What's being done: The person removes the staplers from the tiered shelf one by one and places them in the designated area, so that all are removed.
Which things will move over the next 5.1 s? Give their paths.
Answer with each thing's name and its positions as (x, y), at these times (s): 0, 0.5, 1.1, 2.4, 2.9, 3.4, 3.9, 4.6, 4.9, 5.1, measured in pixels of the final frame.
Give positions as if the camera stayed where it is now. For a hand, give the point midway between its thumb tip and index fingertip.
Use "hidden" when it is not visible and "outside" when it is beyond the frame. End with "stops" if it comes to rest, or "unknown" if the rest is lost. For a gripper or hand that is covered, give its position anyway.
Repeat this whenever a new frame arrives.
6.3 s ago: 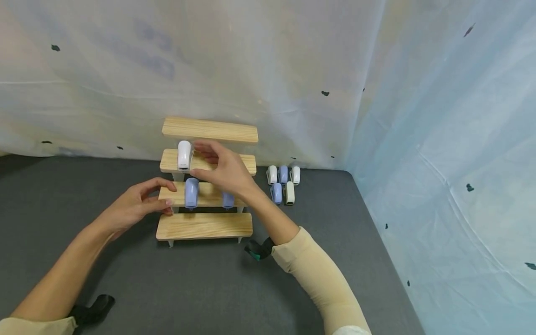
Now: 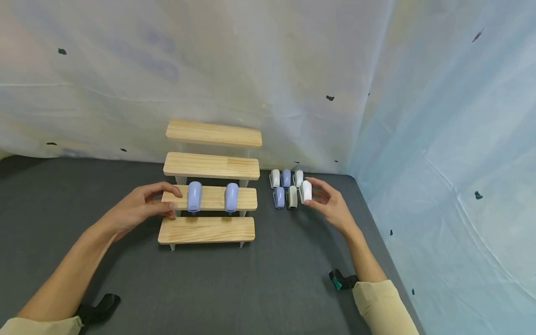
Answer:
right hand: (302, 190) (304, 194) (303, 194) (300, 197) (305, 189) (305, 183) (295, 185) (273, 190) (261, 193) (257, 194)

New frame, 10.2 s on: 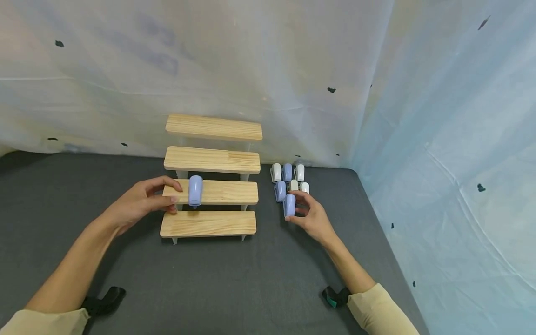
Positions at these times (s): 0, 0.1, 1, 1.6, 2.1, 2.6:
right hand: (285, 206) (285, 207) (282, 211) (286, 211) (290, 204) (280, 196)

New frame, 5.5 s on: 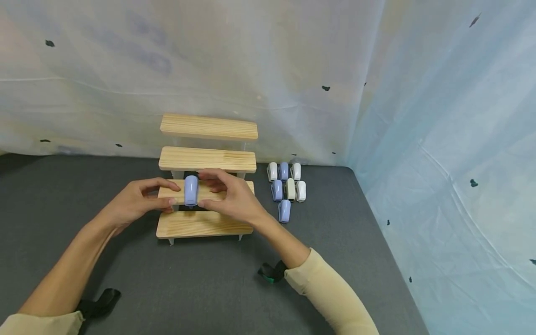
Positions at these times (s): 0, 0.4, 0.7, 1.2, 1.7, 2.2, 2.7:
lavender-blue mini stapler: (191, 191) (191, 190) (191, 190) (193, 192) (200, 190) (212, 188) (228, 189)
right hand: (194, 188) (189, 189) (185, 190) (186, 191) (193, 191) (207, 189) (222, 188)

